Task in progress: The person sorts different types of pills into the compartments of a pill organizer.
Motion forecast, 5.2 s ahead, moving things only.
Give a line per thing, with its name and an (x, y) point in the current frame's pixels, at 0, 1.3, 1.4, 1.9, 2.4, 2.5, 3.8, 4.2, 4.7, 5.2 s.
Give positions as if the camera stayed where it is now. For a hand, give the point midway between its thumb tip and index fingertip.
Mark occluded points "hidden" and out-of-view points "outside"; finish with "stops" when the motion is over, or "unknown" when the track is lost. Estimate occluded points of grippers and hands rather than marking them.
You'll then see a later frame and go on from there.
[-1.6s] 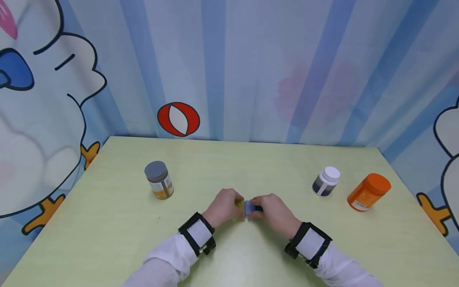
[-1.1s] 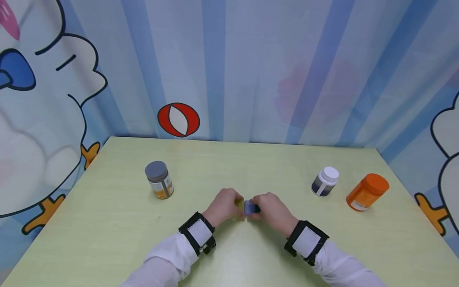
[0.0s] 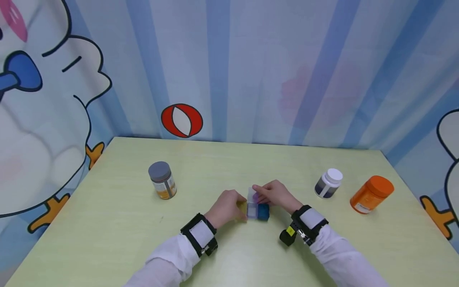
orange pill bottle: (369, 198) (369, 198) (368, 198) (368, 198) (377, 193) (377, 191) (260, 242) (258, 249) stops
orange bottle cap: (381, 186) (381, 186) (381, 187) (379, 187) (390, 181) (392, 178) (266, 229) (260, 239) stops
left hand: (246, 205) (246, 205) (246, 205) (245, 205) (246, 205) (246, 205) (243, 199) (241, 225) (257, 242) (260, 245)
right hand: (252, 189) (367, 175) (361, 181) (350, 187) (360, 182) (359, 180) (251, 232) (247, 239) (248, 231) (243, 227)

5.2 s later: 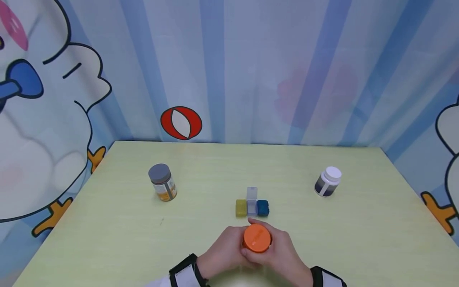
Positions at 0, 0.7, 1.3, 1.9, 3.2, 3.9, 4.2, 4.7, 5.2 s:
orange bottle cap: (257, 238) (258, 240) (258, 239) (257, 239) (266, 221) (328, 198) (336, 210) (337, 215) (338, 214)
right hand: (243, 227) (259, 228) (242, 231) (259, 233) (261, 217) (320, 194) (327, 205) (326, 207) (280, 194)

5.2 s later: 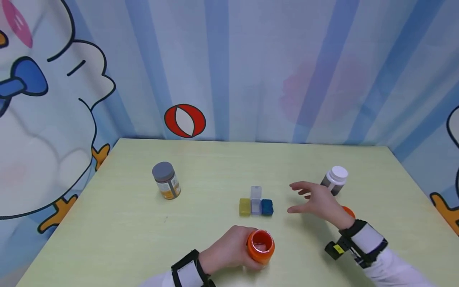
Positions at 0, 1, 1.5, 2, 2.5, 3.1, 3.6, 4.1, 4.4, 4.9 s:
orange pill bottle: (260, 247) (254, 219) (239, 191) (245, 199) (249, 200) (245, 195) (248, 199) (262, 244) (260, 247) (260, 248)
left hand: (263, 247) (259, 215) (240, 188) (243, 194) (245, 192) (242, 192) (251, 195) (264, 238) (264, 243) (266, 244)
right hand: (284, 193) (259, 203) (259, 203) (259, 203) (259, 203) (259, 203) (258, 204) (259, 203) (259, 202) (287, 191)

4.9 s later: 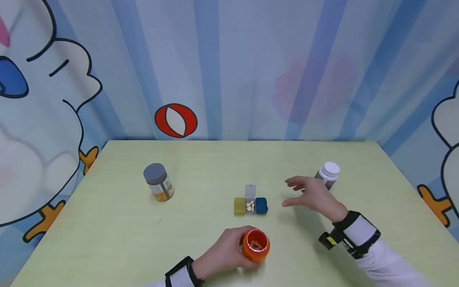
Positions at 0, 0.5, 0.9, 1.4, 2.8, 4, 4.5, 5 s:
orange bottle cap: (336, 211) (335, 210) (335, 209) (306, 200) (257, 238) stops
right hand: (280, 189) (321, 204) (321, 204) (297, 196) (248, 231) (247, 234) (253, 233) (247, 234)

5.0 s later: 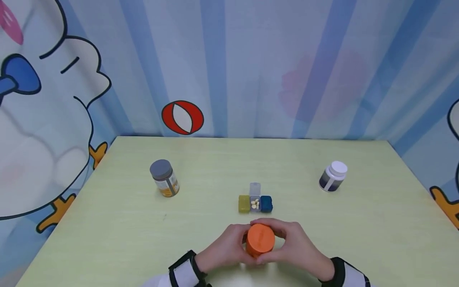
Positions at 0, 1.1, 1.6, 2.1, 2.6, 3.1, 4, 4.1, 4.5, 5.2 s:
orange pill bottle: (260, 246) (261, 247) (260, 248) (260, 248) (282, 216) (351, 188) (379, 204) (379, 204) (375, 203) (375, 203)
orange bottle cap: (261, 238) (262, 239) (262, 239) (263, 238) (290, 204) (365, 175) (392, 193) (392, 192) stops
left hand: (262, 241) (261, 242) (245, 197) stops
right hand: (251, 232) (250, 235) (250, 236) (250, 237) (275, 205) (343, 176) (372, 187) (375, 183) (336, 166) (263, 182)

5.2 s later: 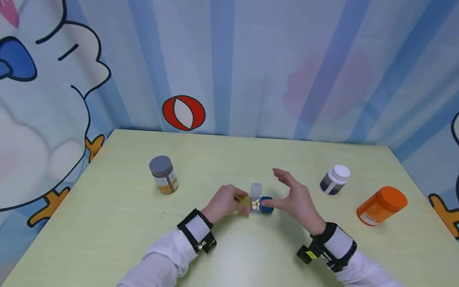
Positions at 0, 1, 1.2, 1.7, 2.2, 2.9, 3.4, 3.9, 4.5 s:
left hand: (248, 199) (247, 199) (247, 201) (243, 200) (242, 199) (245, 177) (237, 166) (173, 140) (172, 169)
right hand: (265, 183) (253, 200) stops

